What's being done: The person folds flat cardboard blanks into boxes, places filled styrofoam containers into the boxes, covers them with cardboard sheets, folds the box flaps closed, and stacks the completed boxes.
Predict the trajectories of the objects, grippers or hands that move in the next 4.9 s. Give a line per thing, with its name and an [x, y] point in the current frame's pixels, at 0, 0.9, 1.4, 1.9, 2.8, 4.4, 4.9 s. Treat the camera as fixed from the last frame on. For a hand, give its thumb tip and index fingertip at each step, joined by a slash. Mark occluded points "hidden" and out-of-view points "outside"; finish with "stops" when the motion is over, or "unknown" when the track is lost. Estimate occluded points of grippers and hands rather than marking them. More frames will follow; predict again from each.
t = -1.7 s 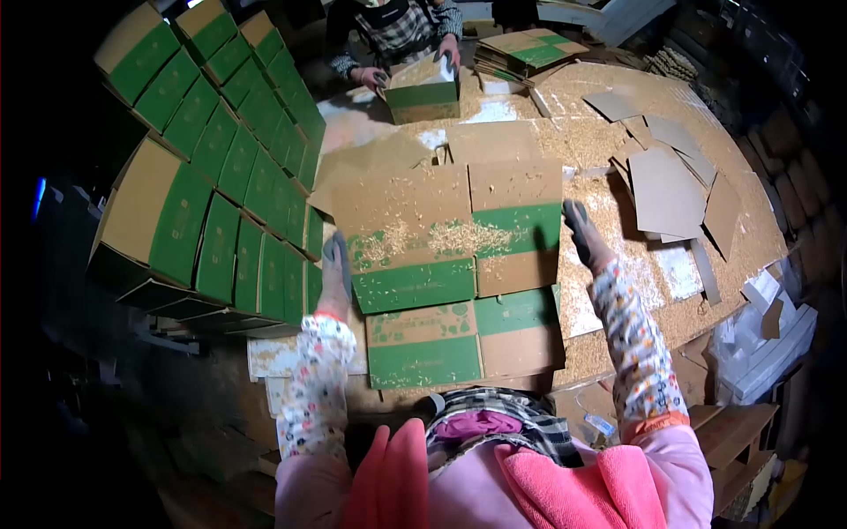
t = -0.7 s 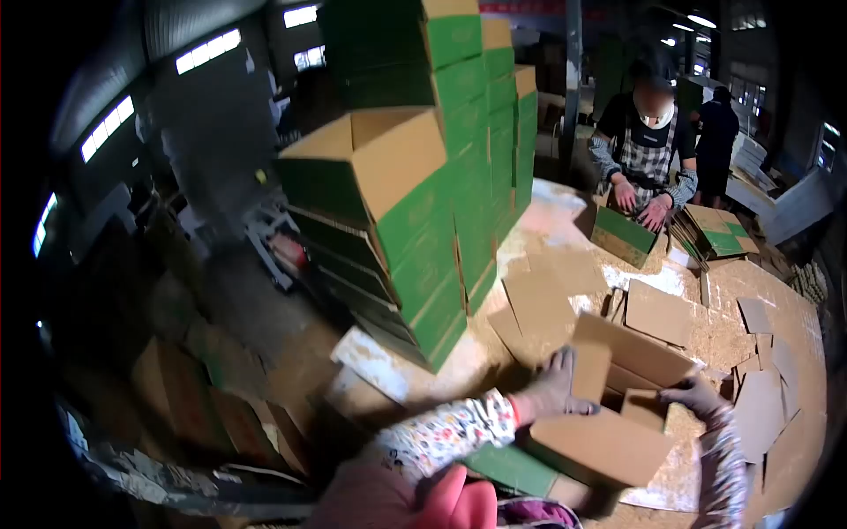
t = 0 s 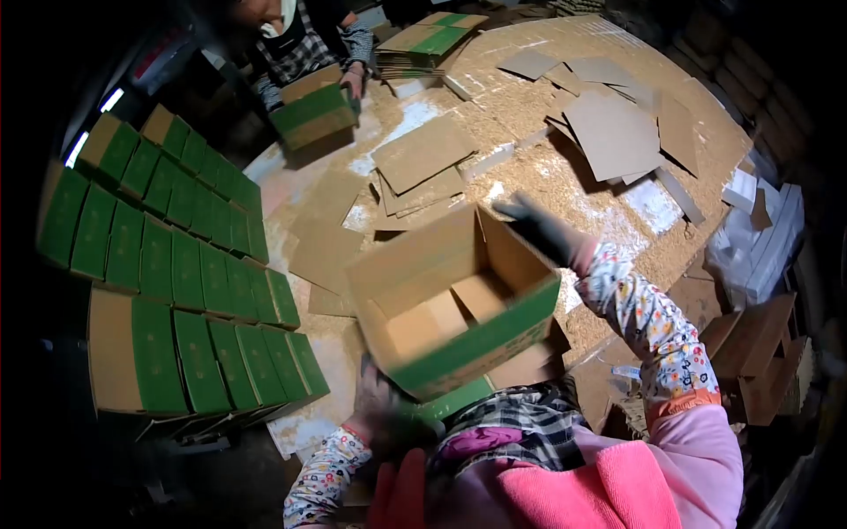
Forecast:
green and brown cardboard box: [450, 302] [442, 299] [433, 323] [463, 328] [439, 300] [323, 217] [107, 402]
filled white styrofoam tray: [532, 179] [537, 142] [544, 178] [417, 269] [444, 284] hidden hidden
cardboard cover sheet: hidden hidden hidden hidden [426, 205] [287, 207] hidden
left hand: [406, 393]/[403, 365] [360, 328]/[344, 312] [347, 326]/[350, 317] [354, 278]/[347, 257] [336, 267]/[328, 264] [172, 430]/[148, 431] [143, 432]/[133, 440]
right hand: [515, 196]/[487, 231] [558, 162]/[561, 173] [585, 193]/[574, 189] [476, 253]/[472, 231] [506, 216]/[501, 208] [417, 224]/[405, 216] [118, 400]/[130, 371]

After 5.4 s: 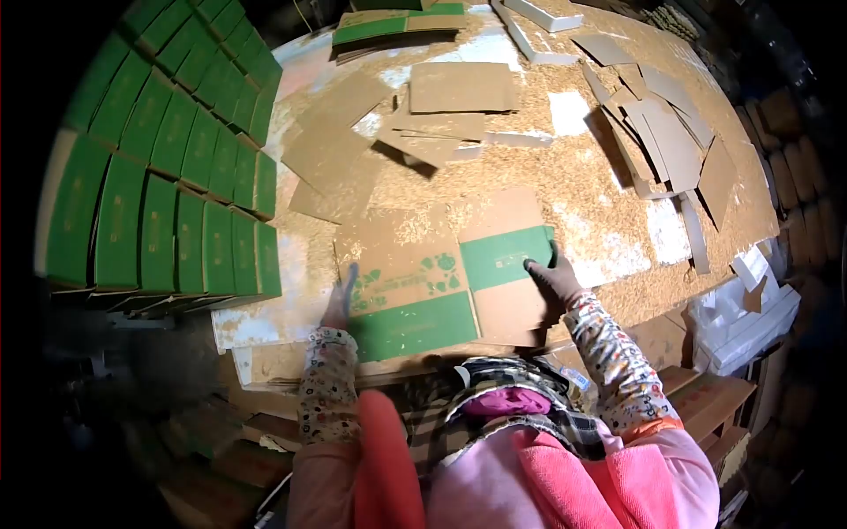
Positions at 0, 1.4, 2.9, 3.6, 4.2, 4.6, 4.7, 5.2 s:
green and brown cardboard box: [447, 278] [557, 235] [516, 231] [468, 152] [548, 262] [525, 216] [525, 211] [530, 205]
filled white styrofoam tray: hidden hidden [655, 155] [607, 195] [600, 167] [577, 194] [587, 193] [603, 189]
cardboard cover sheet: hidden hidden hidden [681, 138] [681, 138] [681, 138] [681, 138] [644, 95]
left hand: [356, 273]/[361, 266] [567, 214]/[513, 181] [512, 171]/[495, 154] [501, 145]/[502, 146] [504, 134]/[532, 139] [511, 157]/[508, 144] [507, 152]/[499, 148] [499, 143]/[485, 146]
right hand: [534, 264]/[555, 238] [661, 248]/[645, 202] [693, 186]/[680, 176] [664, 188]/[649, 179] [673, 180]/[663, 147] [637, 205]/[642, 175] [645, 192]/[647, 165] [644, 152]/[641, 140]

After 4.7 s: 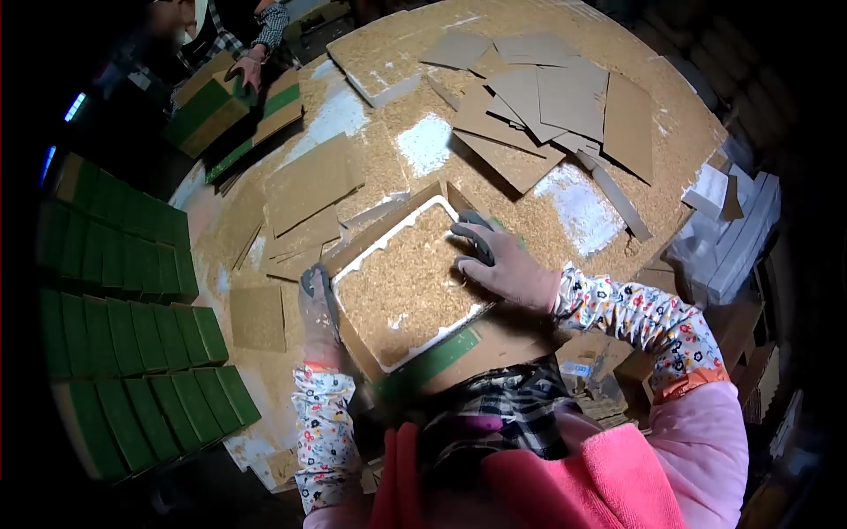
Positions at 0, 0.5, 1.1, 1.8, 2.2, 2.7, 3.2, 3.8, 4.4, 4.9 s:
green and brown cardboard box: [404, 284] [409, 273] [410, 279] [352, 294] hidden hidden hidden hidden hidden hidden
green and brown cardboard box: [463, 346] [463, 346] [463, 346] [463, 346] [463, 346] [463, 346] [441, 303] [416, 248] [446, 258] [450, 275]
filled white styrofoam tray: [408, 283] [426, 266] hidden hidden hidden hidden hidden hidden hidden hidden
cardboard cover sheet: [507, 161] [413, 138] [404, 291] [326, 294] hidden hidden hidden hidden hidden hidden
left hand: [325, 275]/[323, 268] [316, 269]/[313, 271] [372, 269]/[362, 241] [266, 370]/[281, 351] unknown
right hand: [467, 253]/[463, 215] [471, 186]/[463, 173] [434, 313]/[413, 271] [393, 263]/[382, 255] unknown

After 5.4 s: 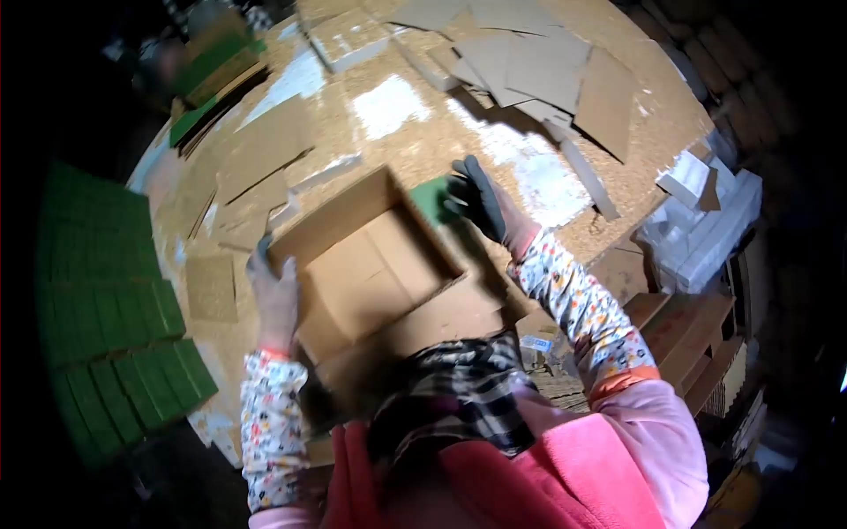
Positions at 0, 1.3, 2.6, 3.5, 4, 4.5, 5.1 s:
green and brown cardboard box: [364, 264] [351, 266] [369, 241] [165, 264] hidden hidden hidden
green and brown cardboard box: [443, 317] [443, 317] [443, 317] [443, 317] [443, 317] [420, 257] [391, 237]
cardboard cover sheet: [212, 288] [212, 288] [371, 246] [183, 219] hidden hidden hidden
left hand: [285, 266]/[266, 244] [246, 253]/[256, 244] [360, 285]/[343, 251] [141, 445]/[128, 443] unknown
right hand: [474, 183]/[471, 169] [420, 241]/[414, 229] [380, 273]/[359, 232] [186, 247]/[187, 232] unknown

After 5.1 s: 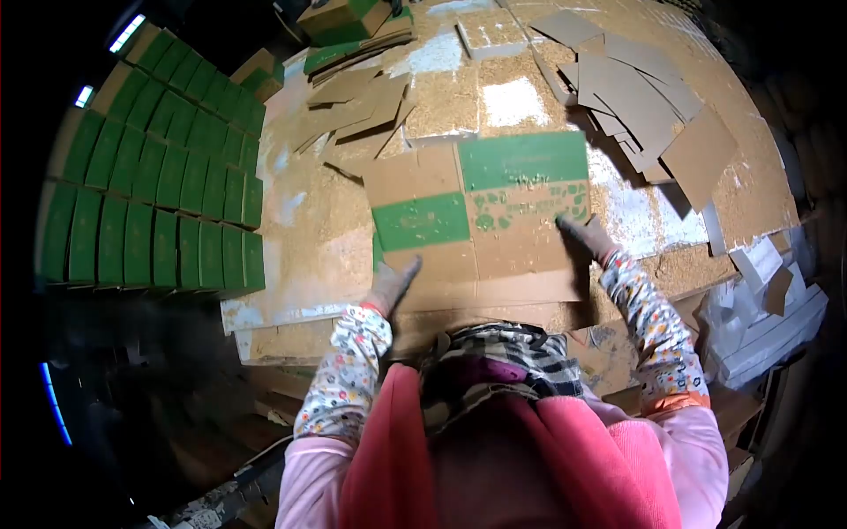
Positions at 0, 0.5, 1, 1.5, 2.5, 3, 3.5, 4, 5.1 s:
green and brown cardboard box: [479, 222] [481, 200] [486, 217] [495, 219] [452, 241] [454, 224] [437, 216] [454, 186] [457, 196]
filled white styrofoam tray: [442, 108] [442, 108] [442, 108] [442, 108] [462, 109] [473, 98] [470, 174] [447, 191] hidden
cardboard cover sheet: hidden hidden [361, 146] [361, 146] [361, 146] [361, 146] [361, 146] [444, 133] hidden
left hand: [414, 261]/[385, 247] [341, 171]/[341, 190] [426, 238]/[384, 204] [406, 241]/[406, 214] [376, 202]/[367, 178] [374, 191]/[365, 170] [400, 146]/[410, 140] [417, 167]/[416, 167] [327, 201]/[313, 188]
right hand: [563, 220]/[572, 214] [602, 178]/[594, 160] [520, 165]/[528, 157] [584, 155]/[533, 168] [502, 129]/[504, 130] [544, 96]/[524, 99] [544, 161]/[544, 160] [550, 110]/[564, 86] [489, 226]/[468, 190]

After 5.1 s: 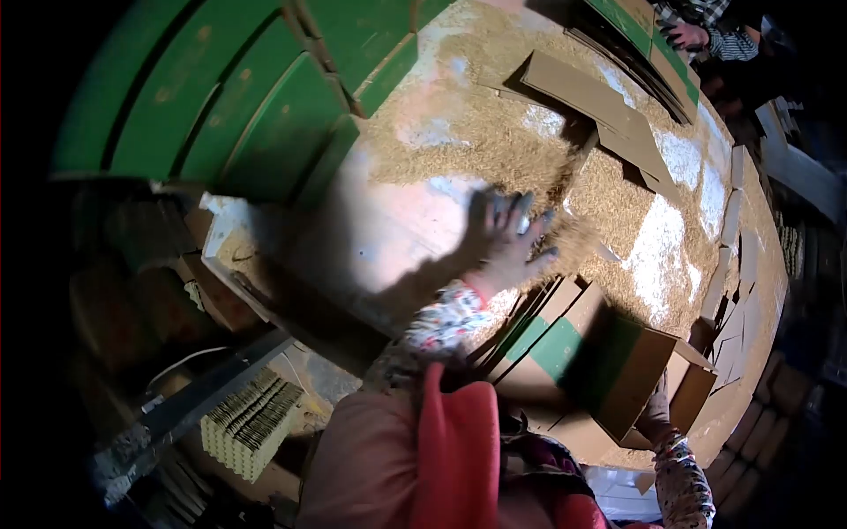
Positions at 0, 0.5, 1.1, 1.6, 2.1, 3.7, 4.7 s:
green and brown cardboard box: [635, 377] [660, 401] [644, 384] [454, 290] [468, 296] stops
green and brown cardboard box: [549, 357] [549, 357] [549, 357] [549, 357] [609, 400] [600, 397] [537, 359]
cardboard cover sheet: hidden [671, 405] [645, 395] [526, 407] [620, 482] [620, 482] hidden
left hand: [544, 253]/[540, 215] [591, 254]/[571, 221] [595, 354]/[588, 330] [531, 375]/[515, 344] [619, 476]/[631, 432] [646, 448]/[645, 426] [635, 378]/[653, 355]
right hand: [622, 405]/[637, 366] [673, 413]/[685, 386] [673, 409]/[663, 396] [524, 380]/[548, 336] [686, 487]/[681, 470] [703, 458]/[688, 442] [690, 404]/[687, 403]

